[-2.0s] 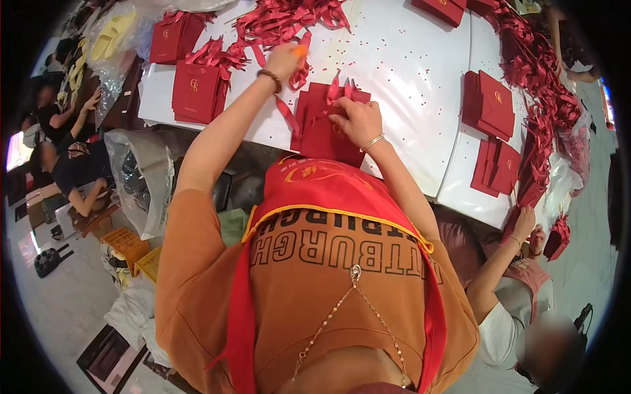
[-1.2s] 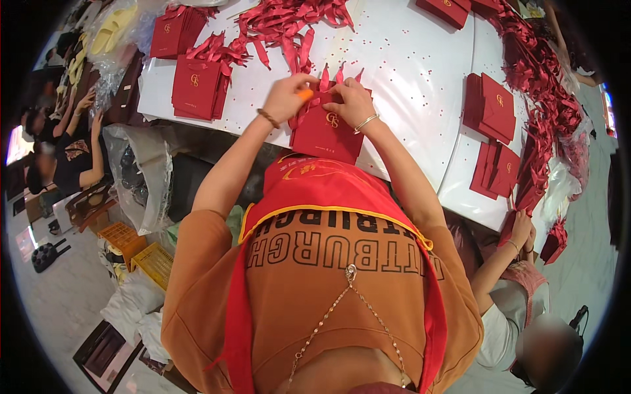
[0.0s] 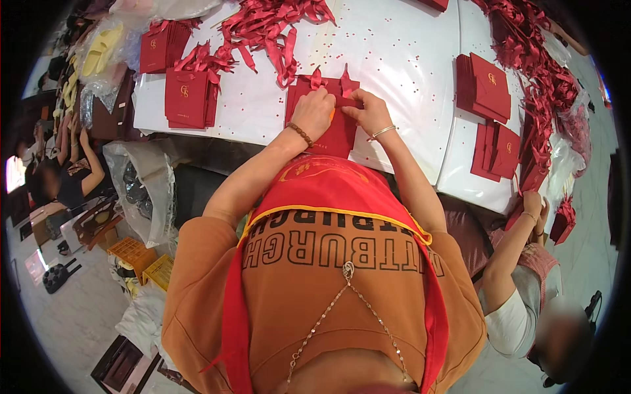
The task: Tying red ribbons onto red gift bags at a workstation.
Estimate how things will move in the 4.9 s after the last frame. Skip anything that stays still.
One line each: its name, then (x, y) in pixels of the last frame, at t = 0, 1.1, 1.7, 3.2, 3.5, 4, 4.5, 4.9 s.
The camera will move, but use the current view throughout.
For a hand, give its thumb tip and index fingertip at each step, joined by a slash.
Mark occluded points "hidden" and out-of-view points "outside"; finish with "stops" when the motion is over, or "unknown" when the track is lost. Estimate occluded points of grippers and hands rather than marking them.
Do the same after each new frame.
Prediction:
red gift bag with gold logo: (324, 123) (323, 123) (322, 124) (313, 124) (313, 124) (313, 124) (313, 126) (313, 113)
red satin ribbon: hidden hidden hidden (317, 118) (309, 124) (309, 125) (305, 126) (321, 85)
left hand: (327, 106)/(328, 104) (333, 109)/(333, 98) (336, 115)/(338, 104) (331, 100)/(325, 99) (319, 64)/(316, 74) (300, 81)/(301, 66) (336, 91)/(327, 90) (305, 42)/(305, 43)
right hand: (345, 110)/(349, 99) (344, 111)/(347, 100) (346, 117)/(350, 110) (338, 117)/(337, 111) (338, 117)/(337, 111) (338, 116)/(338, 110) (331, 118)/(334, 103) (334, 112)/(343, 92)

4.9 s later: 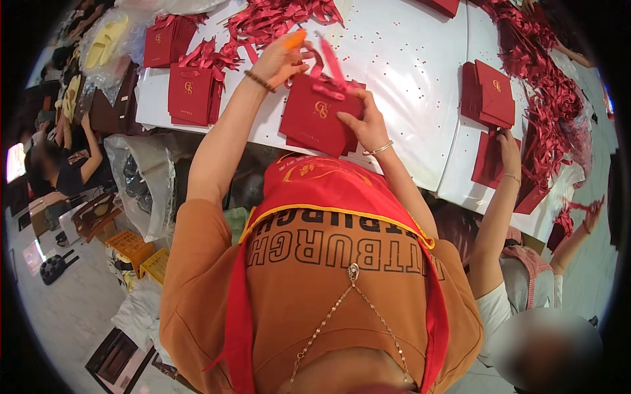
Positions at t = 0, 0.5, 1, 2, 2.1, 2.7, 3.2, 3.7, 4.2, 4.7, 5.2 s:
red gift bag with gold logo: (318, 116) (273, 109) (202, 94) (189, 91) stops
red gift bag with gold logo: hidden (316, 118) (316, 118) (316, 118) (316, 118) (316, 118) (331, 117) (331, 124) stops
red satin ribbon: (328, 89) (281, 78) (208, 61) (196, 62) (196, 62) (196, 62) (196, 62) hidden hidden hidden hidden
red satin ribbon: hidden hidden (290, 64) (294, 73) (289, 80) (281, 102) (288, 98) stops
left hand: (313, 44)/(313, 44) (259, 87)/(245, 65) (193, 73)/(183, 63) (282, 78)/(282, 61) (278, 81)/(280, 65) (278, 70)/(272, 70) (305, 92)/(308, 91) (320, 108)/(320, 105) stops
right hand: (340, 116)/(349, 96) (309, 92)/(314, 81) (327, 103)/(328, 97) (328, 118)/(337, 94) (327, 118)/(337, 93) (325, 118)/(334, 93) (339, 102)/(336, 88) (336, 110)/(337, 99) stops

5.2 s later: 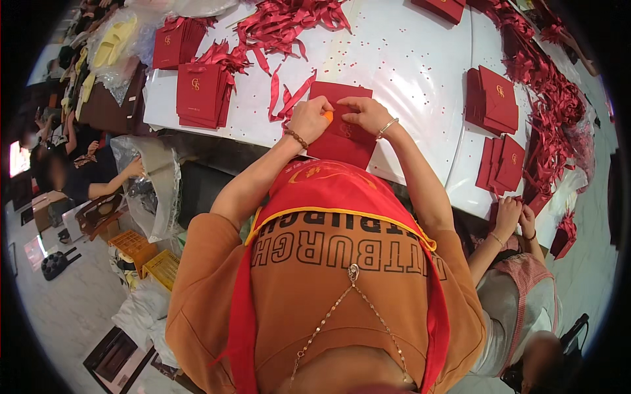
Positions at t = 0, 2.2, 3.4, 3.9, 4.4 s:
red satin ribbon: (293, 98) (311, 126) (316, 117) (319, 123) (308, 112)
left hand: (330, 112)/(330, 110) (340, 85)/(336, 88) (300, 77)/(295, 78) (343, 103)/(347, 100) (346, 112)/(346, 109)
right hand: (344, 117)/(339, 103) (340, 123)/(339, 116) (349, 118)/(351, 105) (371, 125)/(374, 113) (362, 117)/(364, 112)

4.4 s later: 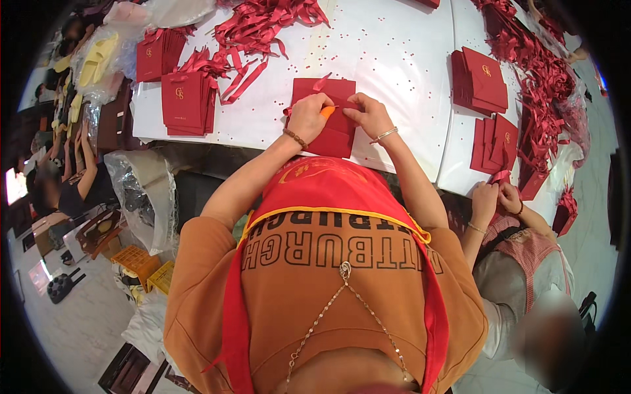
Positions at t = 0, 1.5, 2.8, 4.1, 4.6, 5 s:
red gift bag with gold logo: (324, 124) (315, 126) (309, 128) (322, 120) (331, 120) (333, 120)
red satin ribbon: (292, 110) (306, 126) (300, 133) (354, 86) (318, 91) (330, 78)
left hand: (330, 106)/(330, 103) (327, 105)/(324, 106) (309, 72)/(306, 82) (329, 95)/(337, 88) (282, 69)/(275, 61) (274, 71)/(273, 69)
right hand: (347, 110)/(349, 105) (334, 116)/(333, 108) (326, 122)/(325, 116) (353, 105)/(352, 94) (346, 107)/(348, 105) (337, 98)/(325, 84)

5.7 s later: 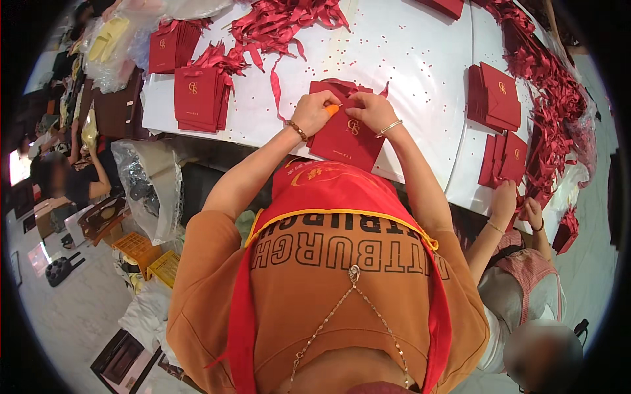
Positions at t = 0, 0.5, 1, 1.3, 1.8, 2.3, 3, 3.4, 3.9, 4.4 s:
red gift bag with gold logo: (349, 130) (348, 130) (346, 132) (342, 131) (341, 130) (346, 132) (339, 128) stops
red satin ribbon: (341, 86) (346, 88) (348, 92) (344, 92) (369, 100) (381, 95) hidden hidden hidden hidden
red satin ribbon: (277, 97) (278, 95) (286, 101) (300, 130) (320, 117) (320, 118) (316, 118) (329, 98) (322, 109) (314, 122)
left hand: (335, 106)/(337, 103) (336, 104)/(337, 102) (340, 106)/(337, 98) (333, 106)/(328, 104) (332, 68)/(327, 71) (287, 84)/(276, 86) (332, 98)/(334, 95) (332, 105)/(334, 99) (344, 116)/(347, 111) (352, 126)/(349, 117)
right hand: (349, 112)/(351, 98) (346, 112)/(346, 98) (346, 115)/(352, 104) (343, 120)/(347, 113) (340, 121)/(343, 114) (343, 115)/(352, 106) (360, 120)/(365, 103) (358, 123)/(357, 104) (362, 124)/(366, 111) (363, 126)/(367, 114)

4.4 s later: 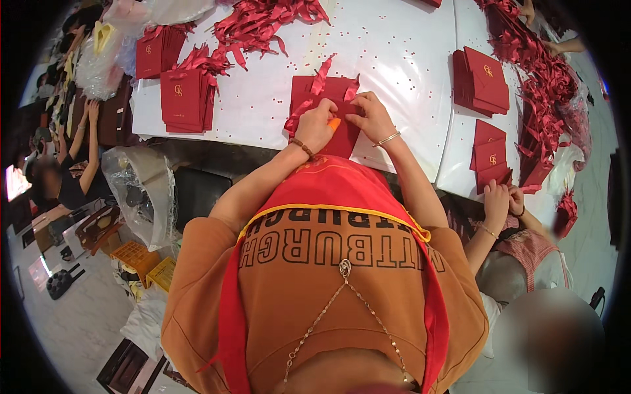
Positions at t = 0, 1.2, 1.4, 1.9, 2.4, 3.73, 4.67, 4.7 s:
red satin ribbon: (297, 114) (296, 104) (294, 105) (294, 104) (306, 89) (291, 114) (318, 118) (318, 120)
left hand: (337, 118)/(333, 109) (334, 108)/(332, 102) (329, 107)/(326, 104) (332, 108)/(328, 107) (329, 105)/(326, 106) (331, 112)/(330, 109) (321, 96)/(319, 87) (320, 92)/(318, 86)
right hand: (349, 118)/(352, 105) (343, 105)/(349, 102) (341, 110)/(348, 104) (340, 111)/(347, 99) (339, 109)/(344, 97) (336, 114)/(341, 106) (338, 112)/(336, 104) (338, 112)/(336, 104)

